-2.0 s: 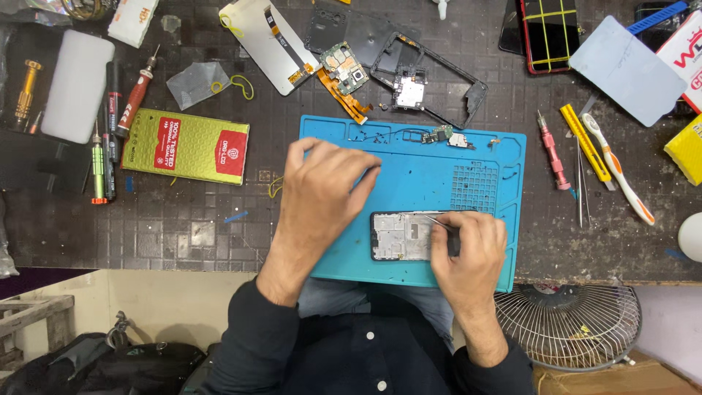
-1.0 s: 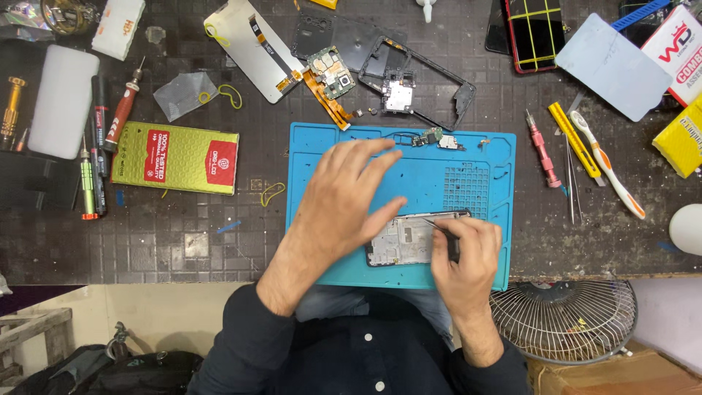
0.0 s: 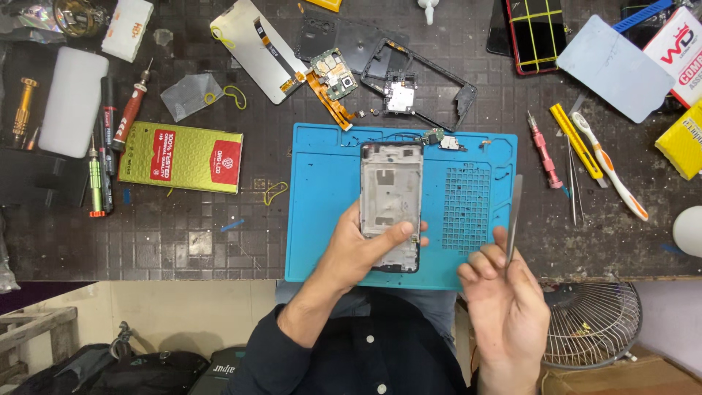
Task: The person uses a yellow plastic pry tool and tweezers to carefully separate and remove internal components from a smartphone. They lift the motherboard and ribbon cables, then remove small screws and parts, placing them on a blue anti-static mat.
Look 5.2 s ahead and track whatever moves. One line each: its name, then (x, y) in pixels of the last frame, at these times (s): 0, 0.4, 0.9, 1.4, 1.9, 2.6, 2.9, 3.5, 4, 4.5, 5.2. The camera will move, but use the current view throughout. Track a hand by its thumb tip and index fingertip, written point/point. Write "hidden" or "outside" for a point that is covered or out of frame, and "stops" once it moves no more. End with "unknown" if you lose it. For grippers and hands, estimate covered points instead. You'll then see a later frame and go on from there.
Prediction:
smartphone chassis with cracked screen: (391, 206) (373, 203) (377, 202) (378, 202) (377, 202) (384, 203) (393, 206) (395, 208) (399, 208) stops
long metal tweezers: (513, 223) (495, 220) (488, 243) (478, 254) (471, 243) (456, 233) (446, 196) (434, 190) (444, 190) (446, 188) (448, 184)
left hand: (409, 224)/(410, 201) (394, 217)/(405, 199) (394, 217)/(404, 198) (396, 218)/(406, 200) (397, 219)/(406, 200) (402, 222)/(414, 205) stops
right hand: (520, 257)/(498, 232) (486, 253)/(476, 240) (443, 242)/(456, 233) (433, 238)/(449, 232) (426, 232)/(441, 225) (418, 225)/(428, 220) (421, 216)/(425, 210) (414, 218)/(420, 213) (423, 220)/(422, 212) (425, 215)/(422, 211) (428, 210)/(424, 212)

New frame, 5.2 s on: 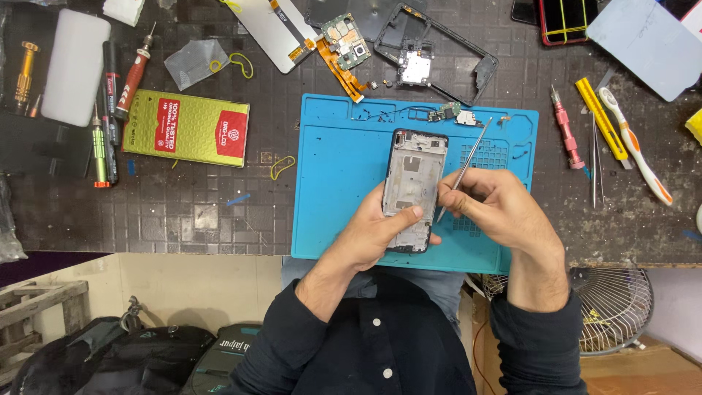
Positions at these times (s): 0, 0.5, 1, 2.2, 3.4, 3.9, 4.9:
smartphone chassis with cracked screen: (414, 191) (392, 181) (372, 181) (365, 183) stops
long metal tweezers: (465, 168) (466, 203) (459, 257) (426, 255) (439, 253) (496, 212) (488, 109)
left hand: (419, 208)/(425, 184) (411, 198)/(411, 163) (392, 197)/(393, 156) (392, 200)/(380, 159) (391, 198)/(383, 158) stops
right hand: (443, 195)/(438, 197) (453, 208)/(446, 205) (424, 234)/(441, 226) (401, 221)/(414, 222) (416, 223)/(433, 234) (456, 188)/(470, 190) (453, 100)/(456, 100)

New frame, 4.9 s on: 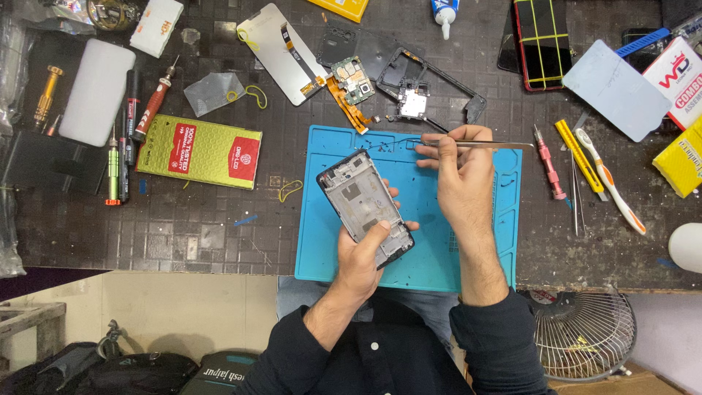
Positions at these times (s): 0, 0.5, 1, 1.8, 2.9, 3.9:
smartphone chassis with cracked screen: (365, 210) (366, 210) (365, 210) (362, 209) (372, 229) (380, 231)
long metal tweezers: (478, 144) (479, 134) (479, 136) (525, 202) (427, 281) (514, 251)
left hand: (387, 222)/(382, 184) (388, 221)/(383, 184) (389, 223)/(384, 185) (382, 223)/(376, 183) (359, 244)/(385, 199) (377, 232)/(378, 182)
right hand: (448, 135)/(450, 134) (429, 134)/(443, 130) (429, 133)/(441, 133) (479, 214)/(487, 218) (418, 306)/(435, 280) (500, 265)/(489, 246)

